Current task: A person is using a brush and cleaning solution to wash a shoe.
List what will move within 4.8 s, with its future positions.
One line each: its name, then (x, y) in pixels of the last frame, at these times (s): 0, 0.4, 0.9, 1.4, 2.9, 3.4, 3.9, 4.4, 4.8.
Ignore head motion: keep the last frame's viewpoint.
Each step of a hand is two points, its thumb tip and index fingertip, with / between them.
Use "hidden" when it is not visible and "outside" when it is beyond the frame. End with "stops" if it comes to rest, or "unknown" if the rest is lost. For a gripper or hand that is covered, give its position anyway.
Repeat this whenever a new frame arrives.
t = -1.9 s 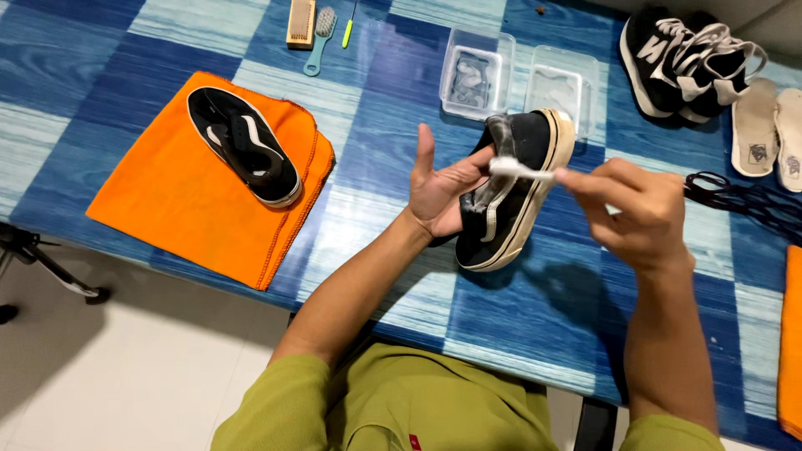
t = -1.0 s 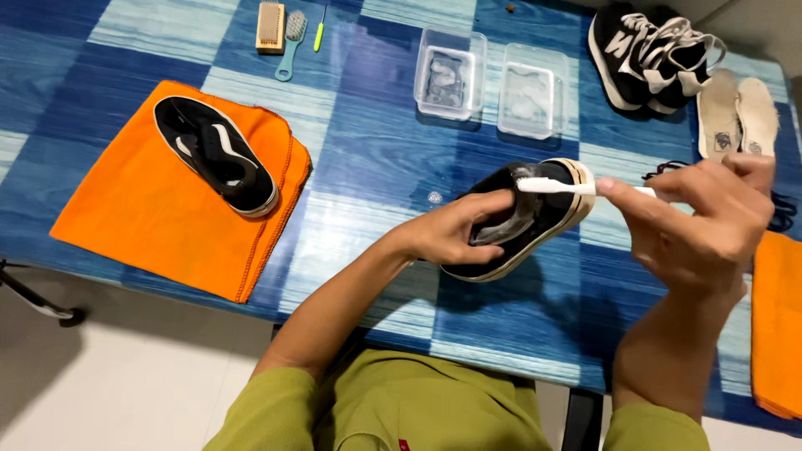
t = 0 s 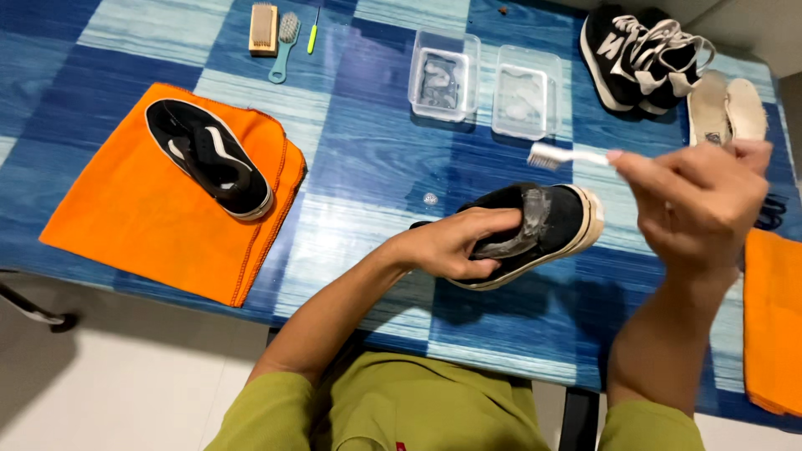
black sneaker with white stripe and cream sole: (529, 236) (519, 224) (476, 183) (455, 171) (436, 158) (438, 160) (447, 165) (443, 170) (435, 175)
white toothbrush: (599, 159) (503, 95) (486, 90) (538, 81) (475, 183) (466, 181) (518, 149) (538, 148) (505, 169)
left hand: (499, 261)/(528, 243) (501, 246)/(533, 206) (478, 223)/(462, 140) (464, 205)/(434, 120) (322, 143)/(405, 125) (332, 155)/(415, 133) (407, 176)/(429, 134) (418, 153)/(430, 141) (379, 152)/(411, 156)
right hand: (627, 153)/(607, 160) (533, 117)/(519, 97) (491, 89)/(485, 85) (554, 105)/(544, 102) (505, 205)/(491, 185) (490, 192)/(477, 185) (541, 178)/(521, 155) (561, 168)/(544, 147) (530, 184)/(513, 166)

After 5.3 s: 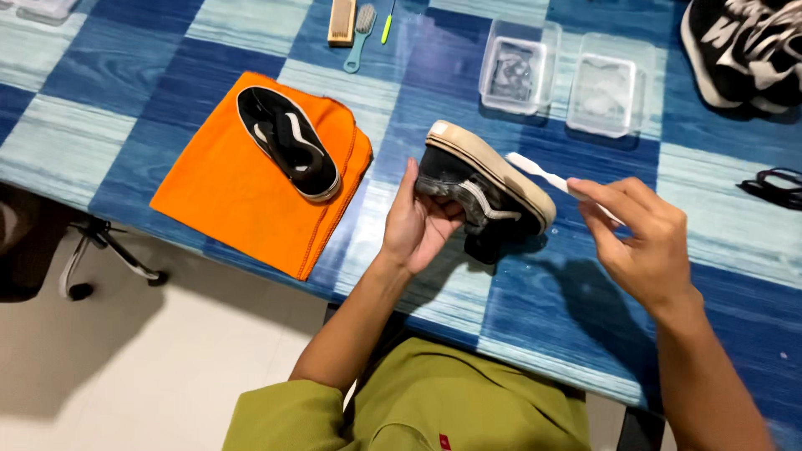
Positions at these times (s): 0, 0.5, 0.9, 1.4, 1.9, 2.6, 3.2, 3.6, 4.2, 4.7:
black sneaker with white stripe and cream sole: (485, 185) (486, 196) (489, 205) (489, 206) (490, 214) (491, 217) (493, 212) (497, 220) (489, 202) (488, 198)
white toothbrush: (563, 185) (528, 221) (503, 227) (536, 229) (539, 230) (546, 232) (545, 229) (522, 229) (525, 226) (507, 222)
left hand: (413, 162)/(464, 165) (398, 187)/(450, 185) (394, 206)/(454, 193) (397, 214)/(463, 195) (402, 225)/(450, 201) (422, 227)/(453, 209) (426, 232)/(460, 210) (437, 241)/(468, 217) (434, 233)/(462, 198) (483, 239)/(465, 192)
right hand: (582, 206)/(568, 188) (544, 241)/(535, 222) (535, 232)/(519, 227) (556, 236)/(545, 230) (553, 239)/(543, 234) (561, 240)/(549, 238) (563, 243)/(554, 235) (535, 239)/(530, 236) (540, 241)/(531, 234) (519, 246)/(512, 231)

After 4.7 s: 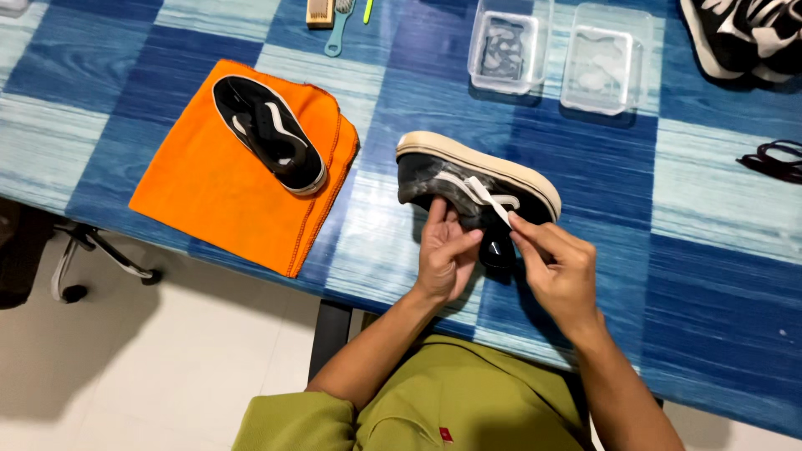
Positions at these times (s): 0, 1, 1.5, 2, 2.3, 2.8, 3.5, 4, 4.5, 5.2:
black sneaker with white stripe and cream sole: (480, 185) (480, 187) (492, 196) (482, 189) (479, 194) (478, 193) (493, 183) (512, 210) (510, 227) (503, 228)
white toothbrush: (500, 210) (506, 215) (519, 222) (533, 223) (600, 86) (550, 70) (589, 143) (568, 177) (579, 178) (541, 167)
left hand: (476, 228)/(457, 179) (481, 224)/(456, 181) (493, 238)/(473, 194) (482, 229)/(467, 188) (467, 226)/(456, 185) (488, 245)/(466, 185) (457, 139)/(486, 135) (483, 133)/(526, 177) (494, 179)/(533, 184) (486, 171)/(526, 176)
right hand: (514, 234)/(505, 219) (520, 240)/(511, 223) (532, 248)/(526, 234) (558, 247)/(549, 238) (618, 117)/(613, 94) (570, 77)/(568, 89) (613, 149)/(602, 142) (591, 167)/(584, 162) (600, 173)/(585, 158) (549, 134)/(545, 147)

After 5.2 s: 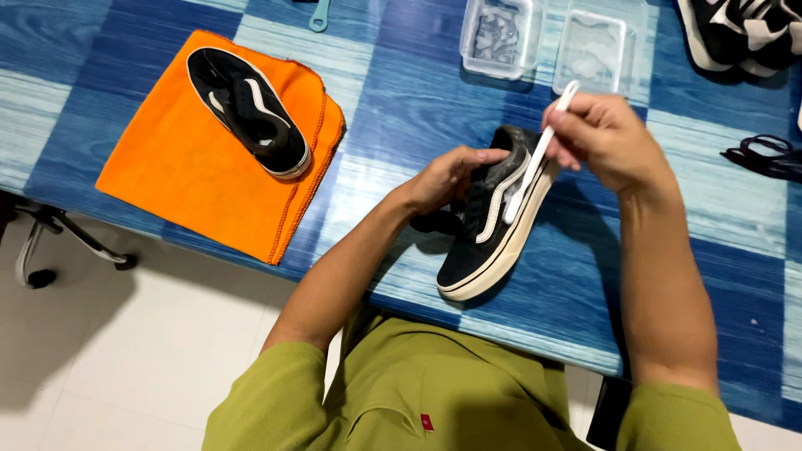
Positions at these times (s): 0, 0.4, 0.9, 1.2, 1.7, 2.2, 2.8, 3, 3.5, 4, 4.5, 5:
black sneaker with white stripe and cream sole: (497, 213) (498, 213) (499, 215) (499, 213) (497, 212) (500, 214) (498, 206) (497, 206) (499, 210) (498, 207) (505, 194) (505, 195)
white toothbrush: (540, 150) (539, 144) (543, 140) (541, 148) (530, 182) (557, 150) (555, 150) (544, 164) (554, 151) (546, 164) (556, 161) (559, 161)
left hand: (482, 154)/(522, 160) (482, 149)/(525, 157) (482, 153)/(523, 158) (482, 150)/(522, 157) (481, 149)/(525, 158) (482, 150)/(529, 159) (478, 134)/(521, 140) (482, 145)/(526, 154) (488, 161)/(517, 150) (493, 159)/(521, 144) (499, 155)/(505, 128) (495, 150)/(509, 125)
right hand: (550, 116)/(545, 129) (551, 108)/(548, 119) (547, 118)/(543, 129) (545, 126)/(540, 138) (547, 147)/(539, 154) (560, 134)/(556, 142) (564, 124)/(557, 129) (561, 129)/(553, 135) (554, 133)/(551, 142) (553, 139)/(551, 147) (569, 131)/(567, 140) (571, 131)/(569, 141)

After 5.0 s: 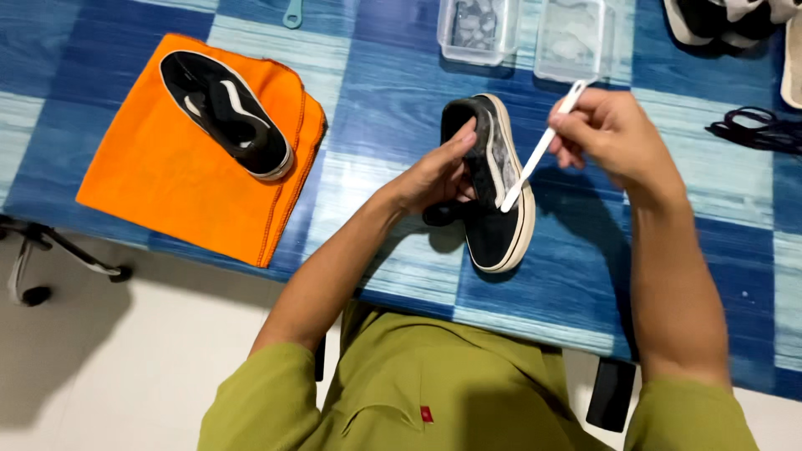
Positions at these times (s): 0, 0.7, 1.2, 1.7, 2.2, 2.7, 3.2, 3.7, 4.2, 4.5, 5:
black sneaker with white stripe and cream sole: (491, 183) (491, 167) (489, 170) (496, 188) (500, 192) (502, 201) (501, 198) (499, 200) (494, 189) (494, 191) (496, 198)
white toothbrush: (543, 145) (556, 123) (559, 119) (552, 138) (580, 104) (572, 115) (569, 132) (560, 136) (567, 120) (558, 142) (575, 100)
left hand: (477, 138)/(491, 112) (458, 114)/(502, 152) (460, 115)/(492, 154) (457, 133)/(501, 127) (459, 150)/(502, 138) (451, 147)/(506, 144) (444, 148)/(505, 145) (446, 150)/(507, 149) (444, 146)/(503, 141) (442, 144)/(500, 136) (444, 141)/(504, 144)
right hand: (553, 114)/(552, 124) (561, 101)/(559, 110) (568, 95)/(565, 109) (557, 113)/(551, 120) (582, 87)/(578, 96) (580, 93)/(579, 97) (588, 103)/(587, 106) (584, 97)/(580, 104) (585, 94)/(582, 100) (563, 132)/(559, 135) (598, 71)/(590, 78)

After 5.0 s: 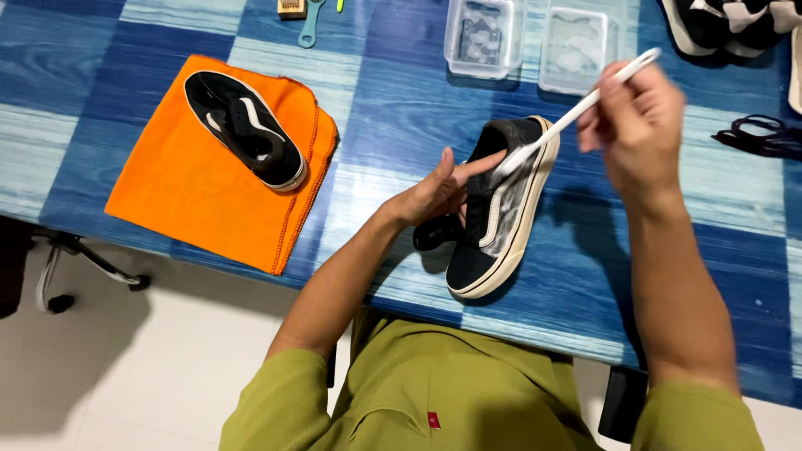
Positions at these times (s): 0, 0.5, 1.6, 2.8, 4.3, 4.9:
black sneaker with white stripe and cream sole: (500, 207) (499, 206) (499, 209) (489, 210) (476, 217) (476, 212)
white toothbrush: (574, 113) (570, 114) (569, 102) (532, 141) (502, 162) (512, 152)
left hand: (448, 153)/(507, 155) (446, 151)/(505, 152) (448, 157)/(510, 161) (442, 147)/(510, 152) (433, 132)/(504, 153) (439, 136)/(508, 153)
right hand: (595, 85)/(588, 92) (586, 81)/(579, 89) (592, 74)/(586, 82) (549, 111)/(545, 116) (509, 136)/(503, 140) (522, 128)/(519, 135)

